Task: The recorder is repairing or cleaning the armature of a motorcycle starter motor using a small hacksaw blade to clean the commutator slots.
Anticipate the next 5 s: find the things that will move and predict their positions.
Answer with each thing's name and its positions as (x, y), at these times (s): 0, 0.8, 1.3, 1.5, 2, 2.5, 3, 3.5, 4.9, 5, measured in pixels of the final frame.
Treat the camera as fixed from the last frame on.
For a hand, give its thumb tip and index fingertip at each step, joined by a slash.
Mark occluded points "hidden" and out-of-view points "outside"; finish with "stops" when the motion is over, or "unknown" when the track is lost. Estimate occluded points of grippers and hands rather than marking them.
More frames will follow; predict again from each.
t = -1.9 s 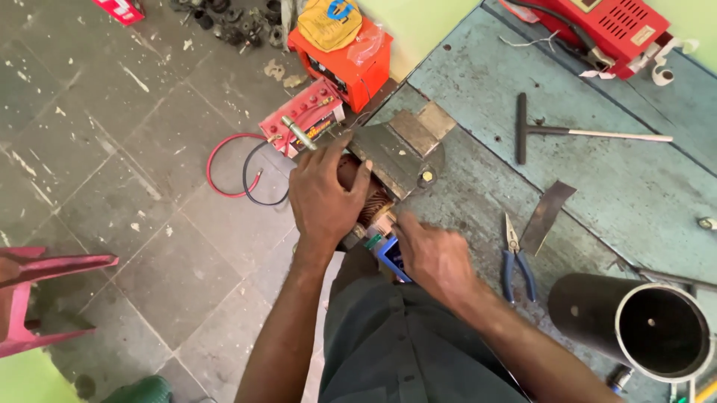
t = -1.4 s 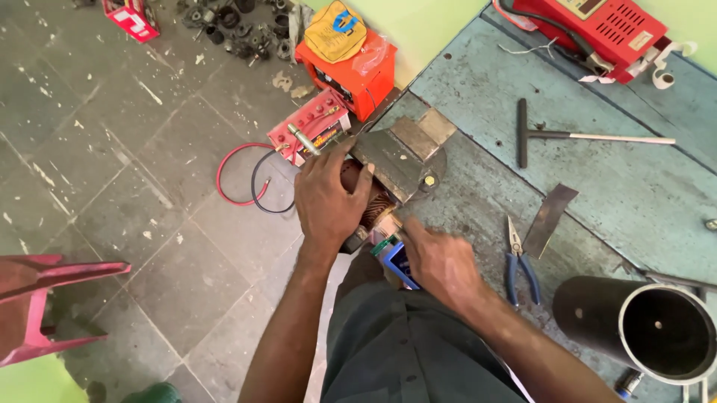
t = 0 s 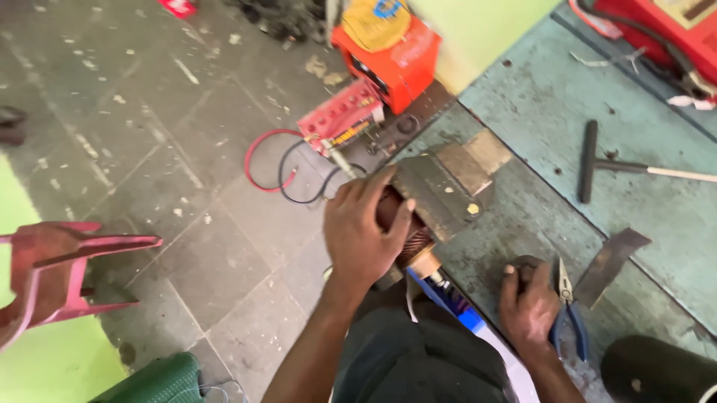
starter motor armature with copper commutator: (393, 218) (388, 242) (400, 240) (400, 240) (400, 240) (400, 240) (410, 243) (401, 242) (410, 249) (410, 249)
small hacksaw blade: (520, 272) (503, 268) (530, 262) (532, 259) (530, 261) (523, 276) (523, 276) (523, 276) (521, 257) (531, 257)
metal vise handle: hidden hidden hidden hidden hidden hidden (350, 275) (362, 286) (353, 281) (352, 278)
left hand: (410, 201)/(391, 165) (397, 233)/(379, 201) (394, 267)/(363, 218) (389, 267)/(362, 220) (386, 266)/(366, 224) (375, 269)/(353, 229) (340, 269)/(349, 252) (323, 263)/(352, 258) (385, 271)/(376, 264) (383, 265)/(374, 261)
right hand: (508, 267)/(518, 267) (505, 275)/(521, 262) (521, 267)/(535, 253) (527, 265)/(544, 248) (528, 269)/(540, 253) (536, 295)/(530, 275) (462, 256)/(436, 262) (445, 253)/(431, 263) (518, 268)/(537, 238) (522, 268)/(534, 241)

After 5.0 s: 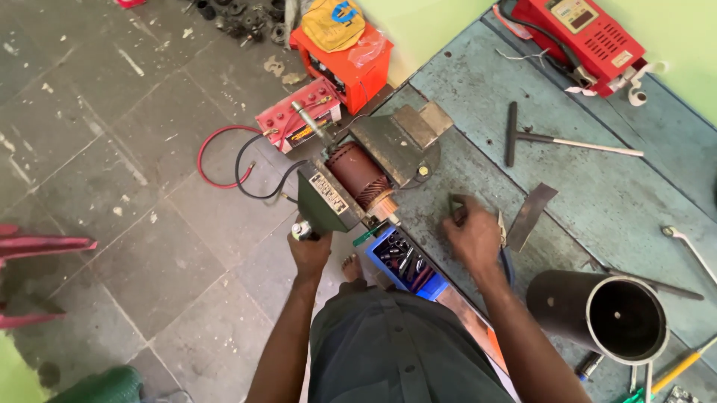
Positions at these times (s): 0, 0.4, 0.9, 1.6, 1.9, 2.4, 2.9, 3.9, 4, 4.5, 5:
small hacksaw blade: (454, 208) (425, 208) (399, 217) (399, 218) (404, 218) (406, 223) (411, 219) (403, 219) (400, 215) (395, 207) (393, 206)
left hand: (332, 222)/(324, 219) (319, 237)/(294, 215) (386, 215)/(342, 150) (388, 210)/(349, 150) (393, 206)/(350, 149) (394, 214)/(351, 150) stops
right hand: (447, 221)/(456, 199) (435, 220)/(423, 202) (403, 219)/(407, 207) (402, 224)/(406, 221) (403, 223)/(409, 221) (405, 225)/(410, 221) (410, 222)/(412, 208) (404, 219)/(405, 214) stops

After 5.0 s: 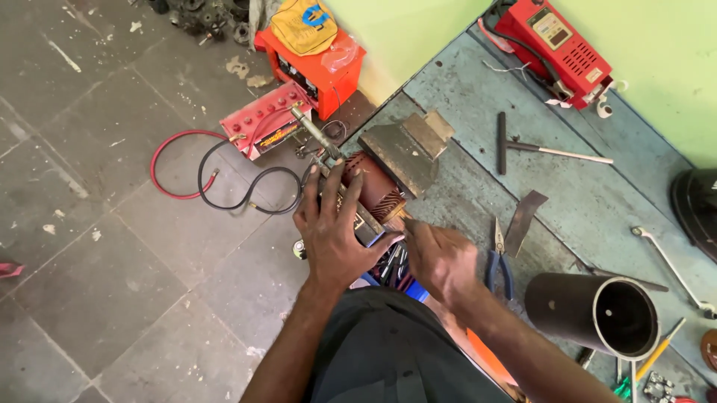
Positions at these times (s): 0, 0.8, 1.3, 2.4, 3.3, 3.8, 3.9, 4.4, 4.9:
small hacksaw blade: (404, 224) (404, 229) (406, 227) (406, 228) (405, 232) (407, 230) (412, 243) (406, 236) (400, 227)
metal vise handle: (300, 250) (303, 256) (294, 236) (288, 247) (292, 243) (294, 243) stops
left hand: (404, 231)/(359, 170) (327, 261)/(313, 248) (296, 234)/(299, 227) (298, 237)/(296, 231) (301, 237)/(300, 229) stops
right hand: (408, 233)/(414, 228) (410, 233)/(410, 234) (411, 236)/(412, 231) (418, 237)/(420, 245) (415, 251)/(416, 248) (407, 236)/(413, 230) (409, 240)/(415, 236) (414, 245)/(412, 244) (408, 246)/(408, 249)

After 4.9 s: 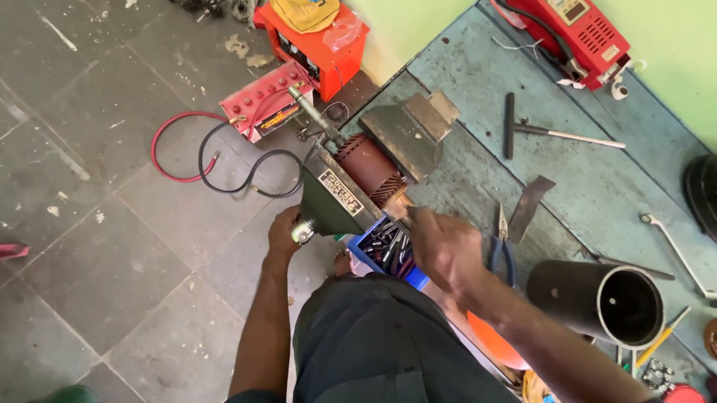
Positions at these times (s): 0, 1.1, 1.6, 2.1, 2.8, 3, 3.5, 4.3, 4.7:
small hacksaw blade: (409, 209) (417, 220) (416, 217) (413, 212) (407, 210) (414, 218) (418, 219) (418, 224) (409, 212)

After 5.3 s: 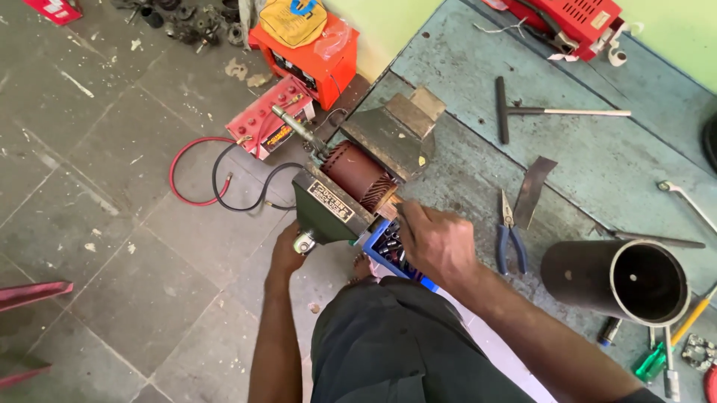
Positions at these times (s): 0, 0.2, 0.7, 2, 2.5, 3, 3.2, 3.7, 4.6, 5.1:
left hand: (308, 235)/(306, 218) (267, 225)/(265, 213) (357, 152)/(345, 124) (361, 158)/(340, 122) (358, 156)/(337, 123) (359, 157)/(337, 125) (360, 160)/(338, 127) (361, 162)/(340, 128) (357, 158)/(335, 124) (356, 159)/(334, 126)
right hand: (401, 218)/(410, 218) (403, 216)/(408, 212) (410, 227)/(417, 223) (416, 233)/(402, 214) (415, 235)/(405, 225) (411, 225)/(406, 222) (404, 218)/(404, 214) (404, 222)/(404, 222) (414, 233)/(398, 220) (397, 221)/(403, 225)

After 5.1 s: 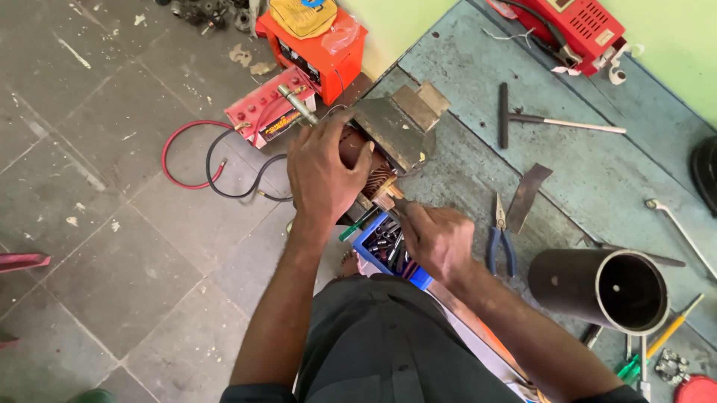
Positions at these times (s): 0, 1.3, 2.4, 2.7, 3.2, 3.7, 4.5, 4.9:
starter motor armature with copper commutator: (357, 158) (362, 161) (365, 168) (365, 167) (362, 165) (365, 164) stops
small hacksaw blade: (397, 205) (406, 209) (411, 217) stops
left hand: (368, 149)/(350, 113) (372, 151)/(354, 117) (372, 152)/(355, 121) (373, 154)/(353, 126) (373, 154)/(356, 126) (376, 156)/(358, 128) (380, 157)/(360, 133) (378, 158)/(360, 133)
right hand: (403, 214)/(408, 218) (417, 217)/(410, 211) (417, 221)/(409, 210) (416, 232)/(408, 217) (411, 221)/(410, 212) (409, 219)/(409, 213) (417, 228)/(417, 230) (422, 227)/(413, 219)

